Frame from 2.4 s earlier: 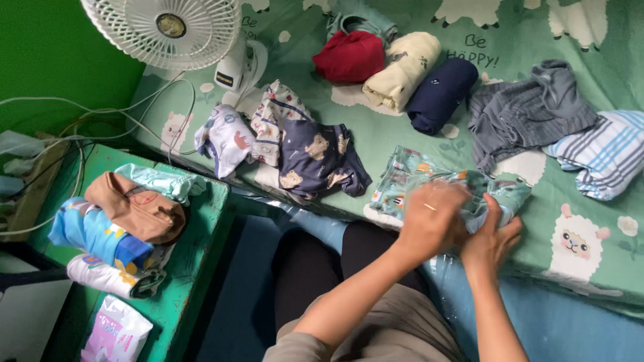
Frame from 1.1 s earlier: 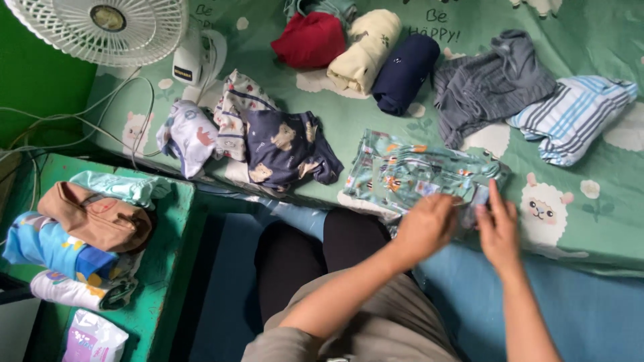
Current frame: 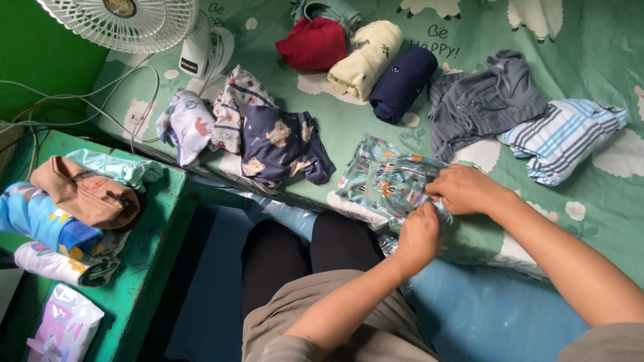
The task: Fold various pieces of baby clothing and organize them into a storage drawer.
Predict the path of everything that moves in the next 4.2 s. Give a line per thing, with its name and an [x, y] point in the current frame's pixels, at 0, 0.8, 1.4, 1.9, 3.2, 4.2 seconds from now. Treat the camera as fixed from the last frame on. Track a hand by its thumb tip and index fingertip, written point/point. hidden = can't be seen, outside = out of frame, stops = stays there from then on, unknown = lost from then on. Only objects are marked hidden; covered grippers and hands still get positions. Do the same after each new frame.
teal animal-print baby garment: [392, 183] [391, 176] [409, 172] [396, 179] [382, 190] [440, 94]
rolled navy baby garment: [404, 83] [404, 83] [404, 83] [404, 83] [404, 83] [412, 53]
left hand: [432, 228]/[429, 213] [426, 212]/[415, 211] [423, 207]/[412, 191] [384, 207]/[376, 223] [392, 166]/[385, 150] [403, 66]/[389, 66]
right hand: [440, 201]/[436, 196] [429, 213]/[426, 198] [434, 224]/[424, 191] [396, 214]/[394, 177] [385, 197]/[407, 155] [424, 87]/[430, 83]

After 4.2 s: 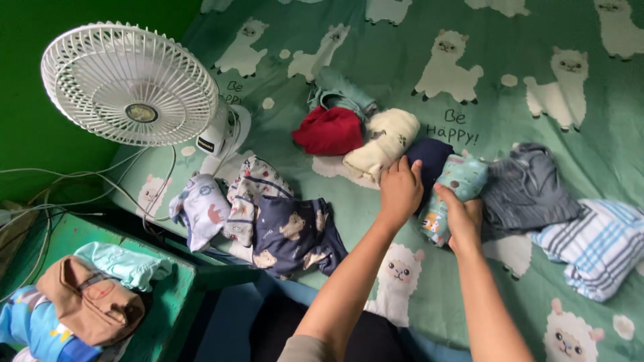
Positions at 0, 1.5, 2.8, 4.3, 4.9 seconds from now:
teal animal-print baby garment: [455, 193] hidden outside outside outside
rolled navy baby garment: [429, 161] [412, 240] outside outside outside
left hand: [418, 162]/[405, 157] [420, 268]/[407, 214] outside outside outside

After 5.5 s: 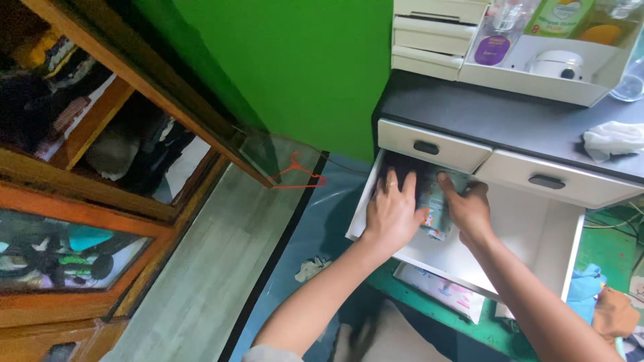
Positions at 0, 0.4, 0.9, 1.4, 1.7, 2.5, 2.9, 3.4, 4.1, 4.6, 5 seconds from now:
teal animal-print baby garment: [439, 204] [439, 196] [436, 193] [437, 192] [441, 193] [456, 200] [529, 206] hidden hidden hidden hidden
left hand: [420, 208]/[406, 166] [393, 208]/[414, 167] [396, 197]/[413, 163] [390, 198]/[400, 162] [387, 201]/[400, 160] [430, 220]/[457, 188] [618, 349]/outside outside outside outside outside
right hand: [442, 176]/[451, 180] [423, 200]/[448, 177] [422, 200]/[452, 177] [419, 216]/[469, 168] [422, 223]/[468, 173] [442, 237]/[488, 202] outside outside outside outside outside

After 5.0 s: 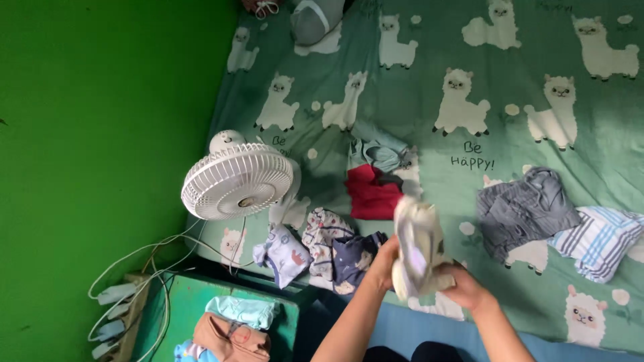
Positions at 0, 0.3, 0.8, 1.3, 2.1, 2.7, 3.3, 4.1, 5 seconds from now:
cream printed baby outfit: [419, 248] [442, 258] [467, 274] [458, 258] [479, 274] [503, 297] [516, 343] [510, 269] [451, 266]
left hand: [405, 238]/[419, 234] [444, 243]/[415, 218] [429, 257]/[414, 231] [400, 238]/[384, 216] [465, 270]/[456, 239] [466, 272]/[455, 233] [456, 278]/[447, 239] [374, 252]/[378, 239] [402, 236]/[390, 220]
right hand: [441, 269]/[429, 264] [425, 281]/[430, 256] [507, 284]/[490, 273] [492, 279]/[511, 273] [476, 277]/[491, 218] [496, 248]/[486, 219] [520, 263]/[504, 236] [589, 222]/[620, 210] [473, 251]/[470, 246]

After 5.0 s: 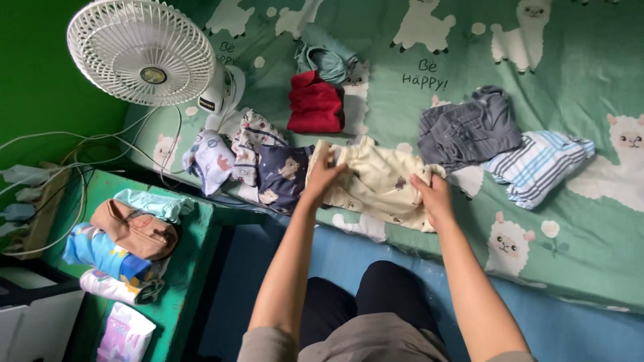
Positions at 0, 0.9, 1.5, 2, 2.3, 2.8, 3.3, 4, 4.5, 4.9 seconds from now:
cream printed baby outfit: [379, 184] [386, 194] [390, 193] [394, 193] [396, 189] [420, 198] [396, 197] [398, 186] [385, 180] [393, 175]
left hand: [346, 165]/[337, 152] [371, 163]/[363, 157] [351, 171]/[341, 160] [337, 172]/[334, 159] [346, 156]/[317, 146] [357, 154]/[359, 144] [429, 216]/[432, 191] [426, 219]/[426, 214] [441, 228]/[431, 211] [422, 208]/[417, 201]
right hand: [413, 176]/[412, 173] [411, 200]/[432, 182] [403, 199]/[406, 184] [427, 188]/[438, 175] [427, 192]/[463, 193] [454, 207]/[464, 200] [462, 224]/[462, 234] [465, 214]/[450, 201] [445, 199]/[430, 195] [448, 203]/[431, 196]

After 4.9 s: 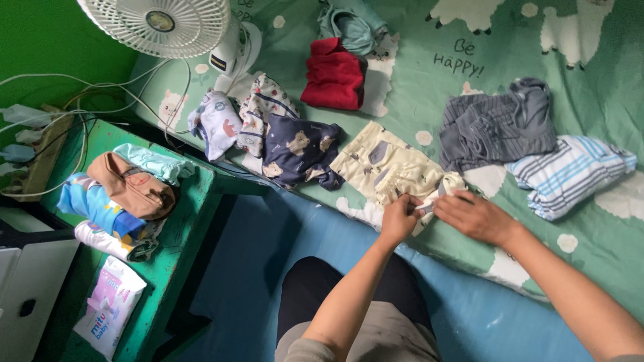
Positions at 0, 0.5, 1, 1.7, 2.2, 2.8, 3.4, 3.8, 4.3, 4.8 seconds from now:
cream printed baby outfit: [397, 174] [383, 169] [393, 174] [366, 165] [368, 169] [389, 197] outside outside outside outside
left hand: [423, 212]/[418, 204] [421, 222]/[408, 197] [397, 198]/[393, 195] [367, 191]/[358, 177] [364, 185]/[340, 178] [393, 205]/[378, 198] outside outside outside outside
right hand: [452, 213]/[436, 203] [424, 193]/[417, 190] [415, 210]/[405, 193] [363, 176]/[364, 161] [371, 192]/[369, 165] [399, 204]/[408, 200] outside/[122, 360] outside outside outside

